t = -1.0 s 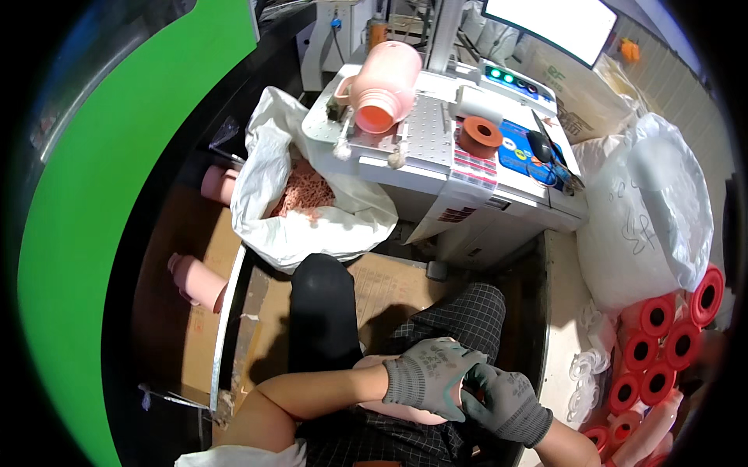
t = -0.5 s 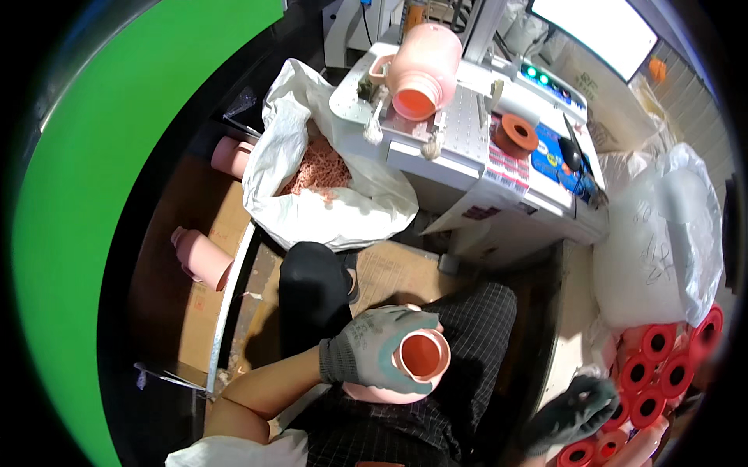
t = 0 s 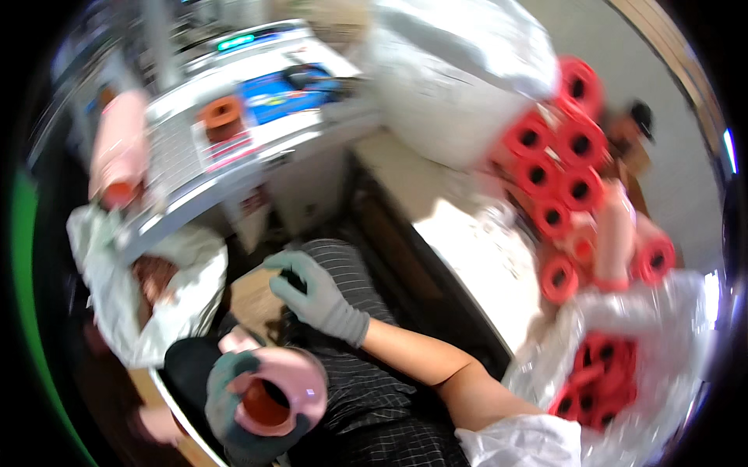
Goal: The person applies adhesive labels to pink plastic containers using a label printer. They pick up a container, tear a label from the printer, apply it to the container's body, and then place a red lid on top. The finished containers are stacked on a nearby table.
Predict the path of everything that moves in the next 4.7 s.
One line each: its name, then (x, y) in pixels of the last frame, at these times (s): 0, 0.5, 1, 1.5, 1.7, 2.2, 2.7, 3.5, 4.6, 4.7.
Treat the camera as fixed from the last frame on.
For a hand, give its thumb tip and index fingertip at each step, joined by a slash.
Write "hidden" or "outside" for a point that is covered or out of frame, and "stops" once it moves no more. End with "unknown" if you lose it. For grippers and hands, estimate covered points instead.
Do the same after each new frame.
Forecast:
pink plastic jug with handle: (280, 389) (338, 359) (338, 350) (323, 364) (308, 365) (308, 352) (318, 364) (404, 246) (387, 270) (384, 273)
white plastic ring: hidden (496, 234) (483, 236) (312, 311) (305, 334) (303, 331) hidden hidden hidden hidden
small red and white label: hidden hidden hidden hidden hidden hidden hidden hidden (294, 260) (338, 266)
left hand: (322, 396)/(293, 370) (332, 375)/(305, 327) (334, 360)/(296, 299) (334, 360)/(328, 339) (330, 374)/(307, 359) (307, 365)/(298, 340) (315, 359)/(306, 326) (257, 219)/(224, 220) (292, 275)/(290, 268) (322, 272)/(331, 268)
right hand: (277, 284)/(274, 265) (490, 245)/(487, 235) (484, 243)/(491, 242) (332, 357)/(340, 338) (334, 392)/(321, 358) (323, 383)/(320, 362) (319, 385)/(328, 365) (451, 312)/(476, 258) (405, 344)/(441, 301) (401, 345)/(437, 304)

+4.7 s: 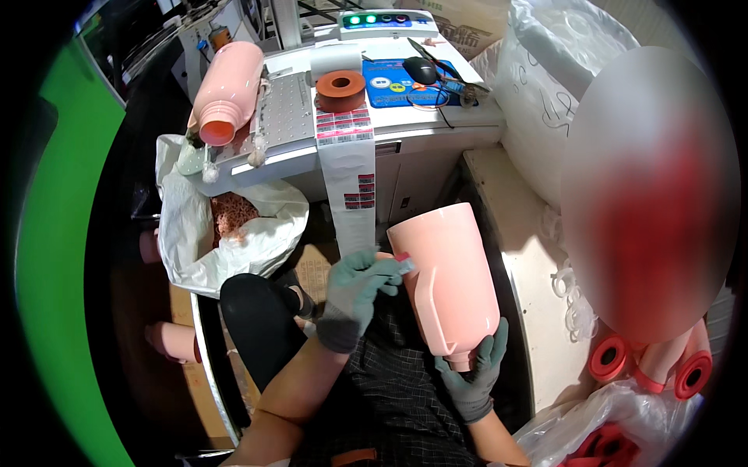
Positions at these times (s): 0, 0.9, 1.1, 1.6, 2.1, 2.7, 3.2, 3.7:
pink plastic jug with handle: (448, 284) (452, 234) (390, 180) (209, 92) (224, 88) stops
pink plastic jug with handle: (229, 90) (229, 90) (214, 97) (289, 361) (259, 366) (349, 359) (355, 358) (344, 352)
small red and white label: (404, 263) (452, 181) (377, 117) hidden hidden hidden hidden hidden
left hand: (387, 264)/(397, 262) (240, 180)/(230, 151) (222, 157)/(221, 148) (315, 353)/(301, 339) (313, 380)/(296, 335) (313, 321)/(314, 269) (311, 313)/(321, 270) (298, 316)/(295, 279)
right hand: (437, 358)/(486, 332) (476, 319)/(524, 265) (431, 266)/(486, 207) (236, 138)/(204, 116) (211, 160)/(194, 132) (628, 398)/(636, 398) (607, 416)/(613, 427) (544, 379)/(563, 359)

